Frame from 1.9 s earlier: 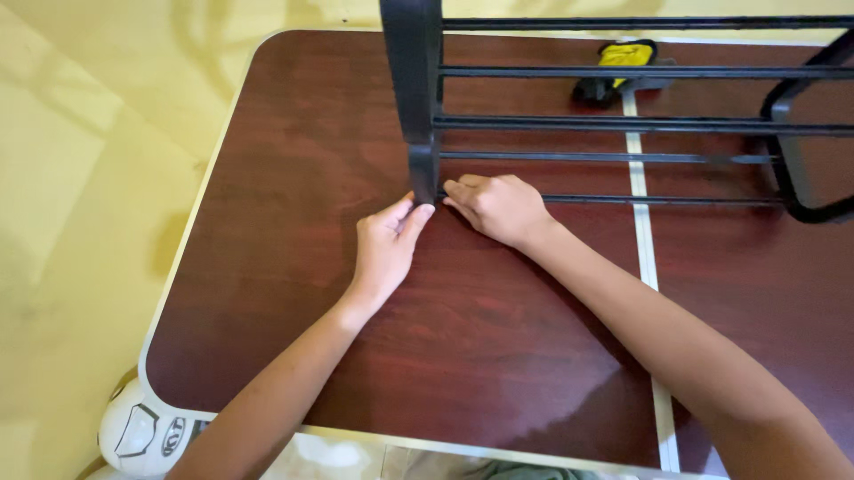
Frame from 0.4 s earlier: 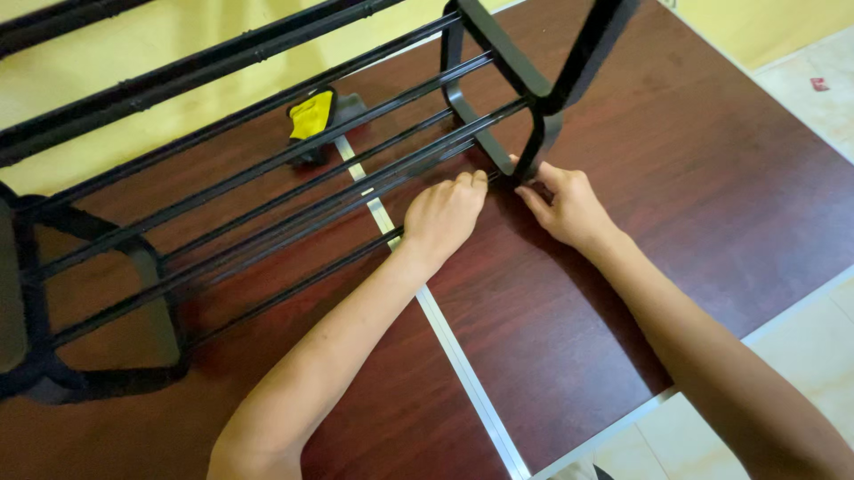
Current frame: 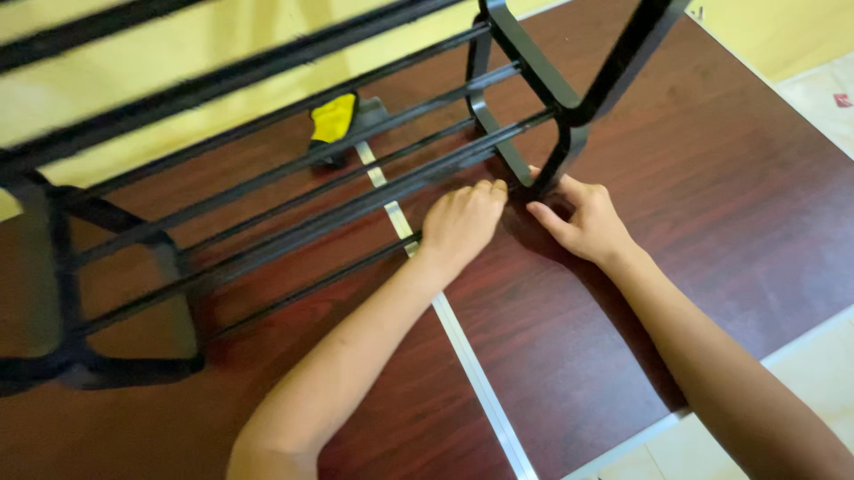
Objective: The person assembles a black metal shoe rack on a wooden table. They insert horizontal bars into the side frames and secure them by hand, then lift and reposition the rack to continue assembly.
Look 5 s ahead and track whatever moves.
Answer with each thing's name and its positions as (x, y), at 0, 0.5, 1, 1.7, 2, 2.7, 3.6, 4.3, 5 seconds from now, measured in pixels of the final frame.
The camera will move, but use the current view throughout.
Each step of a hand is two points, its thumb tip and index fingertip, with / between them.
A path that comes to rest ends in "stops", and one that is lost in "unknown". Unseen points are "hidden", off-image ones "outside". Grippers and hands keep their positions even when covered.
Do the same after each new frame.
black shoe rack: (307, 167) (312, 154) (313, 155) (289, 131) (285, 130) (261, 125) (154, 171) (167, 140) (47, 113)
left hand: (493, 197)/(494, 191) (464, 174)/(454, 159) (455, 170)/(455, 175) (498, 152)/(497, 102) (478, 142)/(496, 102) (434, 221)/(431, 166) (56, 373)/outside (58, 369)/outside outside
right hand: (537, 205)/(534, 168) (549, 166)/(535, 147) (533, 170)/(516, 149) (569, 124)/(558, 86) (552, 135)/(558, 87) (584, 148)/(609, 112) (37, 335)/(42, 317) (47, 333)/(46, 309) outside

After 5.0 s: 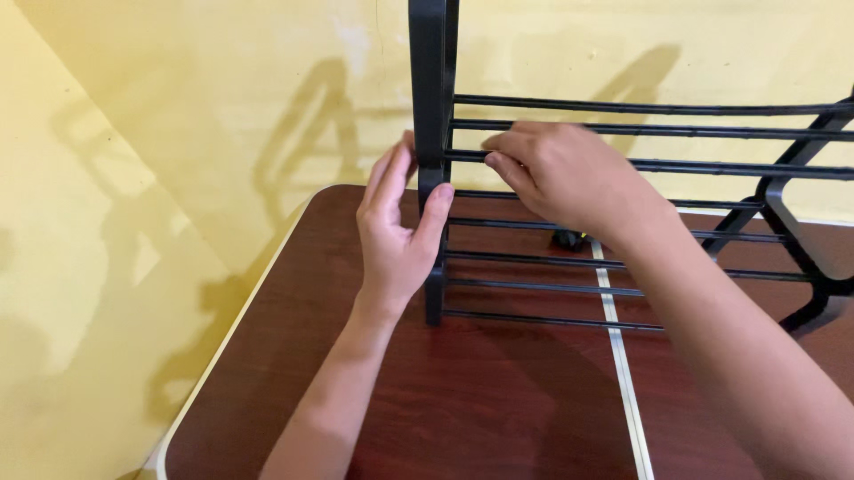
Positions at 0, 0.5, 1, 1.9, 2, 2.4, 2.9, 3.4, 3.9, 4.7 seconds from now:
black shoe rack: (634, 180) (619, 180) (622, 178) (635, 183) (659, 168) (659, 168) (635, 164) (636, 164) (630, 168) (650, 170)
left hand: (446, 187)/(414, 132) (452, 184)/(419, 143) (453, 184)/(425, 144) (455, 193)/(404, 138) (457, 207)/(388, 161) (754, 290)/(779, 231) (840, 223)/(849, 218) (820, 234)/outside (764, 231)/(776, 211) (715, 229)/(696, 222)
right hand: (488, 161)/(488, 146) (480, 178)/(491, 167) (482, 172)/(491, 169) (496, 200)/(485, 149) (550, 219)/(548, 171) outside outside outside outside outside

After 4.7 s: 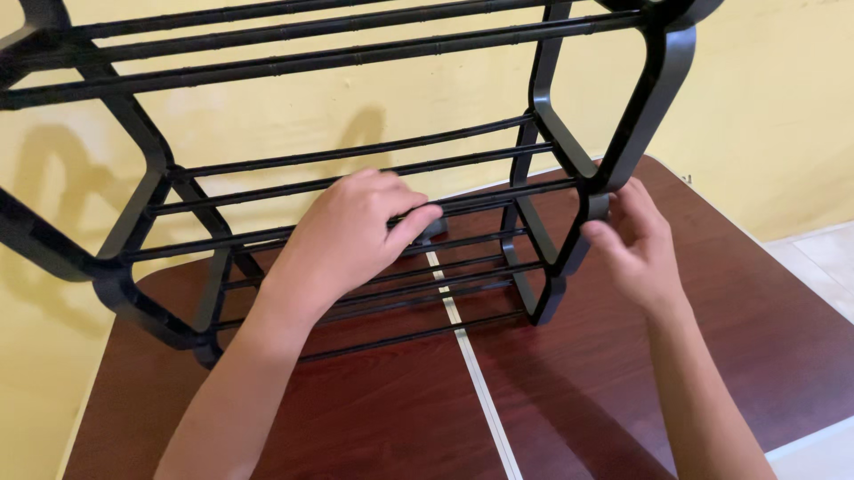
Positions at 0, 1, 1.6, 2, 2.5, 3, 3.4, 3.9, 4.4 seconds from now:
black shoe rack: (360, 180) (357, 185) (369, 210) (364, 204) (364, 201) (360, 205) (367, 207) (370, 199) (377, 207)
left hand: (433, 217)/(425, 212) (514, 143)/(511, 152) (508, 289)/(511, 261) (506, 271)/(516, 255) (522, 245)/(517, 232) (512, 230)/(503, 238) (509, 234)/(505, 207) (265, 303)/(265, 290) (194, 326)/(177, 303)
right hand: (590, 215)/(591, 170) (629, 164)/(574, 138) (570, 268)/(577, 242) (556, 281)/(560, 252) (577, 261)/(562, 230) (567, 231)/(544, 215) (587, 241)/(557, 217) (539, 276)/(553, 229) (539, 269)/(544, 234)

